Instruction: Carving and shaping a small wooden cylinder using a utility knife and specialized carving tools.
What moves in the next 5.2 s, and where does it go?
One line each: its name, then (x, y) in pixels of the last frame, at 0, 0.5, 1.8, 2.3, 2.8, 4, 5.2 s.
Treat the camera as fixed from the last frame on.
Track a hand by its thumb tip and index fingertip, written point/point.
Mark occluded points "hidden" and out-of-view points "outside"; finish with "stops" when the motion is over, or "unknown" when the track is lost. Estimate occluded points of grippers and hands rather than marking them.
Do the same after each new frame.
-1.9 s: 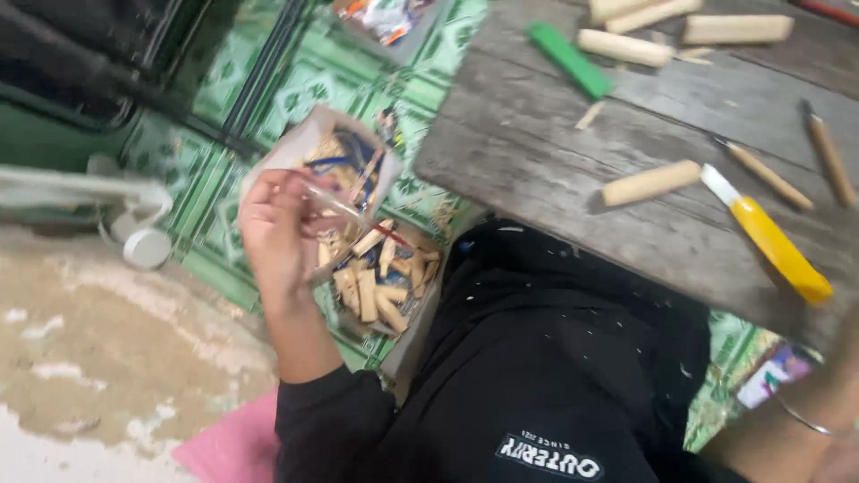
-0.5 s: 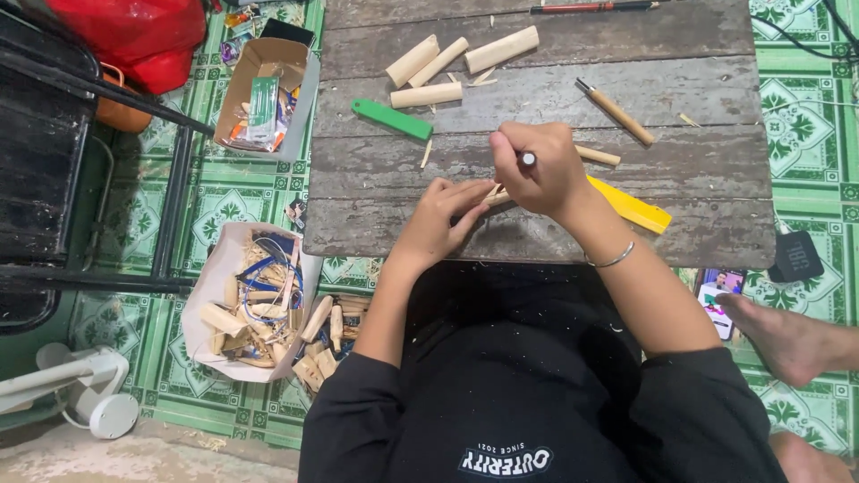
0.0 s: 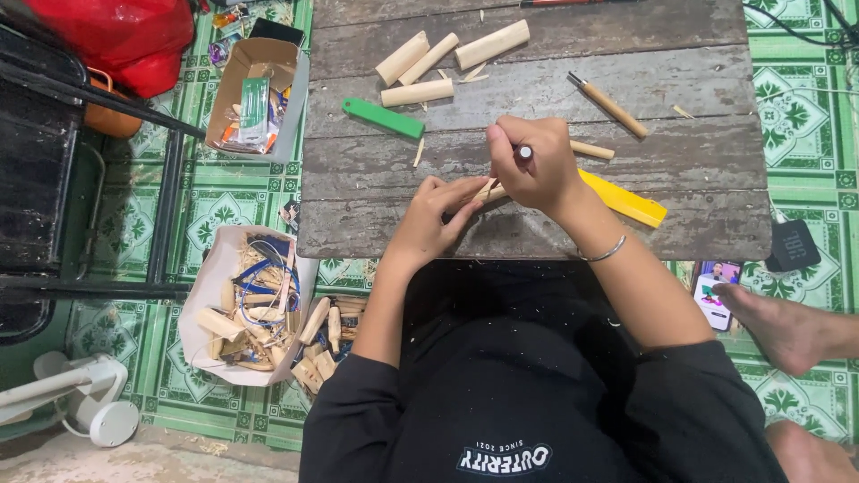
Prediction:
red screwdriver with clear handle: (523, 154) (506, 151) hidden hidden hidden hidden (478, 193)
small wooden cylinder: (490, 195) (483, 204) (479, 213) (478, 215) (469, 218) hidden (508, 235)
slim wooden-handled carving tool: (588, 149) (588, 149) (588, 149) (588, 149) (588, 149) (588, 149) (557, 143)
left hand: (480, 205)/(488, 181) (473, 192)/(477, 150) (475, 232)/(469, 171) (473, 233)/(469, 172) (481, 225)/(457, 169) (464, 136)/(505, 178) (509, 190)/(505, 204)
right hand: (492, 123)/(502, 172) (471, 127)/(493, 167) (497, 153)/(515, 199) (495, 157)/(513, 201) (462, 170)/(477, 217) (496, 155)/(475, 154) (572, 157)/(571, 147)

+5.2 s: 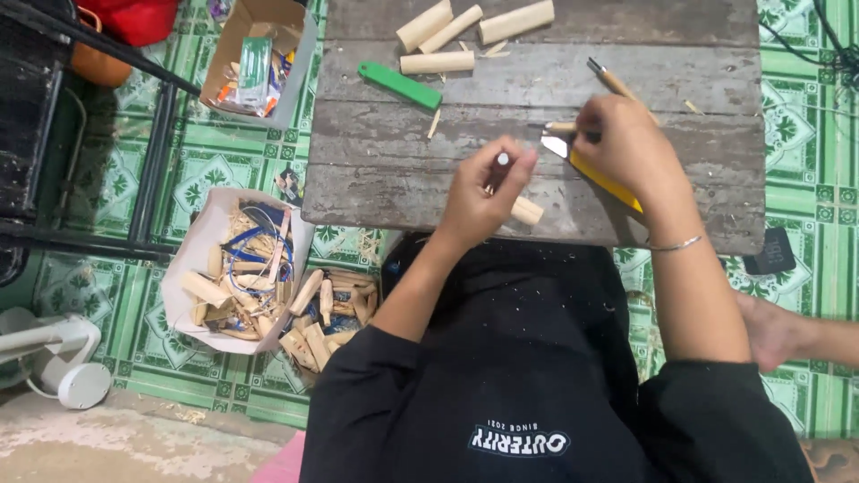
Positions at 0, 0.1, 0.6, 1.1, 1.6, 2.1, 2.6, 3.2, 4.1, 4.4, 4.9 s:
slim wooden-handled carving tool: (569, 127) (573, 120) (613, 43) (609, 33) (549, 78) (521, 132) (665, 74) (529, 154) (568, 157) (614, 156) (671, 126)
left hand: (533, 163)/(528, 178) (536, 161)/(512, 189) (539, 161)/(514, 182) (537, 166)/(514, 185) (533, 165)/(523, 169) (526, 170)/(508, 184) (530, 169)/(505, 185) (518, 174)/(494, 200) (530, 154)/(502, 172) (504, 170)/(495, 188) (530, 171)/(512, 176)
right hand: (586, 141)/(586, 130) (602, 86)/(615, 72) (511, 81)/(519, 120) (524, 65)/(542, 105) (495, 83)/(509, 123) (508, 132)/(500, 146) (541, 64)/(570, 142) (491, 143)/(518, 178) (494, 135)/(515, 180) (510, 142)/(536, 185) (522, 129)/(517, 147)

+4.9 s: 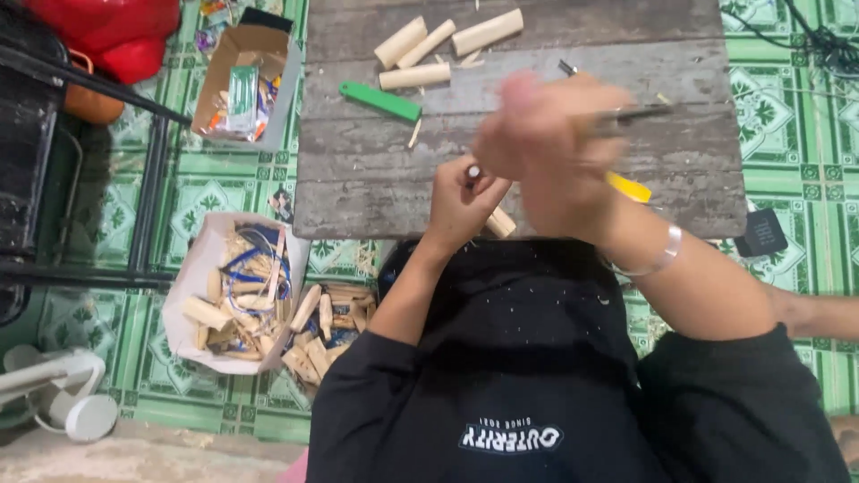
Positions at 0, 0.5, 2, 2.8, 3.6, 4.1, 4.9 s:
red screwdriver with clear handle: (472, 176) (469, 179) (467, 296) (602, 251) (530, 207) (532, 233) (539, 278)
small wooden cylinder: (498, 223) (498, 223) (488, 234) (502, 241) (485, 192) (491, 211) (495, 253)
slim wooden-handled carving tool: (613, 121) (650, 85) (591, 152) stops
left hand: (505, 173)/(489, 179) (504, 175)/(479, 192) (512, 277)/(485, 304) (518, 259)/(521, 221) (497, 211)/(479, 167) (497, 235)/(491, 176) (498, 274)/(514, 215)
right hand: (481, 133)/(477, 149) (501, 98)/(502, 81) (481, 282)/(506, 194) (569, 248)/(620, 206) (534, 215)/(550, 218) (536, 236)/(539, 268) (548, 273)/(569, 315)

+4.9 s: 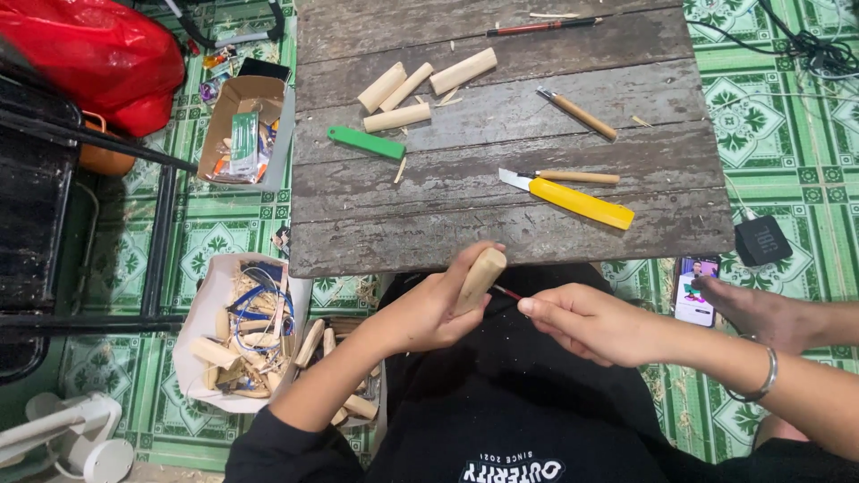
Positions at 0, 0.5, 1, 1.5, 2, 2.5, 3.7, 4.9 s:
red screwdriver with clear handle: (526, 302) (519, 310) (501, 268) (503, 266) (546, 368) (546, 374) (534, 314) (535, 366)
small wooden cylinder: (478, 282) (453, 270) (450, 252) (447, 260) (472, 378) (464, 383) (485, 323) (479, 365)
left hand: (482, 302)/(494, 243) (476, 277)/(469, 240) (457, 267)/(441, 227) (475, 260)/(443, 226) (496, 315)/(481, 358) (492, 322)/(471, 362) (498, 343)/(482, 334) (518, 372)/(487, 337)
right hand: (535, 297)/(559, 338) (526, 324)/(499, 313) (530, 271)/(508, 247) (512, 274)/(526, 264) (561, 353)/(555, 333) (571, 349)/(544, 342) (552, 326)/(530, 340) (570, 371)/(553, 345)

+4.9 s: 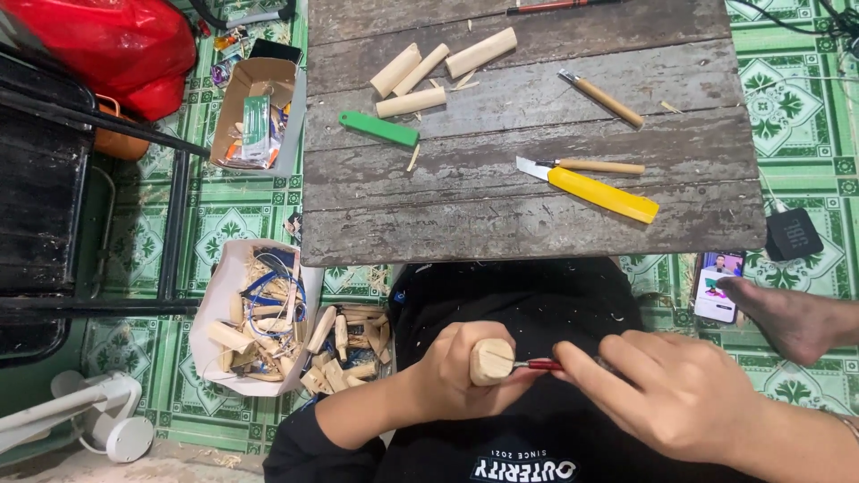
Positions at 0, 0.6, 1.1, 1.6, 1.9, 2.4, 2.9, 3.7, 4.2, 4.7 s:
red screwdriver with clear handle: (550, 365) (545, 380) (562, 377) (531, 395) (512, 399) (499, 397) (597, 409) (540, 398) (543, 407) (543, 285)
small wooden cylinder: (491, 362) (486, 385) (470, 354) (459, 401) (449, 386) (448, 377) (452, 349) (466, 382) (472, 395) (491, 274)
left hand: (533, 370)/(501, 335) (534, 399)/(495, 372) (485, 384)/(489, 340) (497, 435)/(478, 371) (452, 429)/(477, 374) (428, 407)/(470, 367) (412, 357)/(484, 352) (482, 397)/(494, 351) (498, 419)/(492, 352) (505, 293)/(498, 250)
right hand: (588, 372)/(570, 345) (572, 393)/(559, 365) (612, 398)/(554, 344) (554, 414)/(538, 414) (532, 407)/(538, 452) (519, 401)/(527, 443) (605, 428)/(578, 431) (558, 410)/(544, 419) (575, 430)/(557, 412) (573, 311)/(565, 306)

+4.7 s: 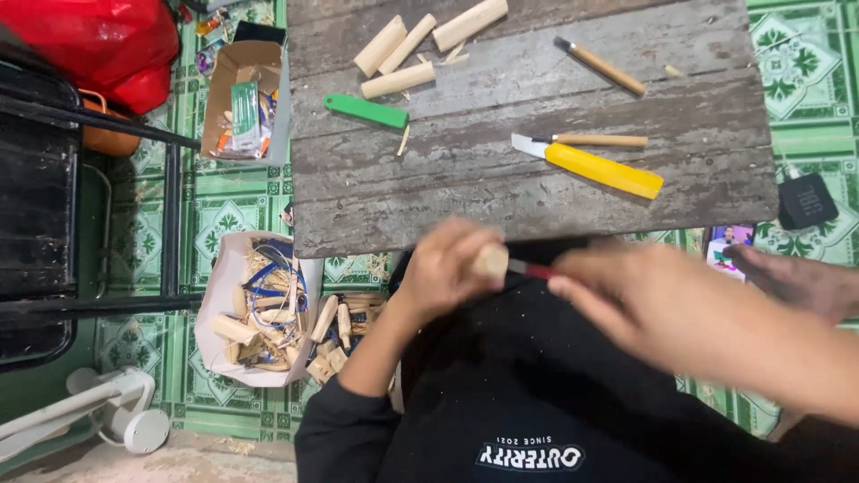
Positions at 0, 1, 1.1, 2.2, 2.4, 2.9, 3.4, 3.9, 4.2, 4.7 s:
red screwdriver with clear handle: (542, 272) (559, 124) (563, 114) (511, 164) (458, 127) (470, 109) (463, 133) (412, 170) (464, 199) (455, 150)
small wooden cylinder: (489, 262) (495, 178) (497, 175) hidden hidden hidden hidden (481, 179) hidden hidden
slim wooden-handled carving tool: (592, 140) (592, 140) (592, 140) (593, 135) (594, 106) (599, 71) outside (510, 174) (537, 187) (563, 152)
left hand: (503, 281)/(496, 236) (508, 191)/(499, 149) (508, 190)/(501, 151) (538, 171)/(546, 174) (515, 123)/(486, 155) (516, 113)/(489, 140) (507, 123)/(481, 164) (460, 135)/(434, 197) (505, 158)/(475, 221) (504, 139)/(472, 187)
right hand: (574, 299)/(565, 294) (521, 95)/(525, 177) (523, 98)/(532, 153) (612, 145)/(605, 112) (614, 125)/(617, 111) outside/(531, 24) (504, 71)/(526, 73) (485, 204)/(485, 172) (497, 206)/(502, 193) (520, 200)/(536, 163)

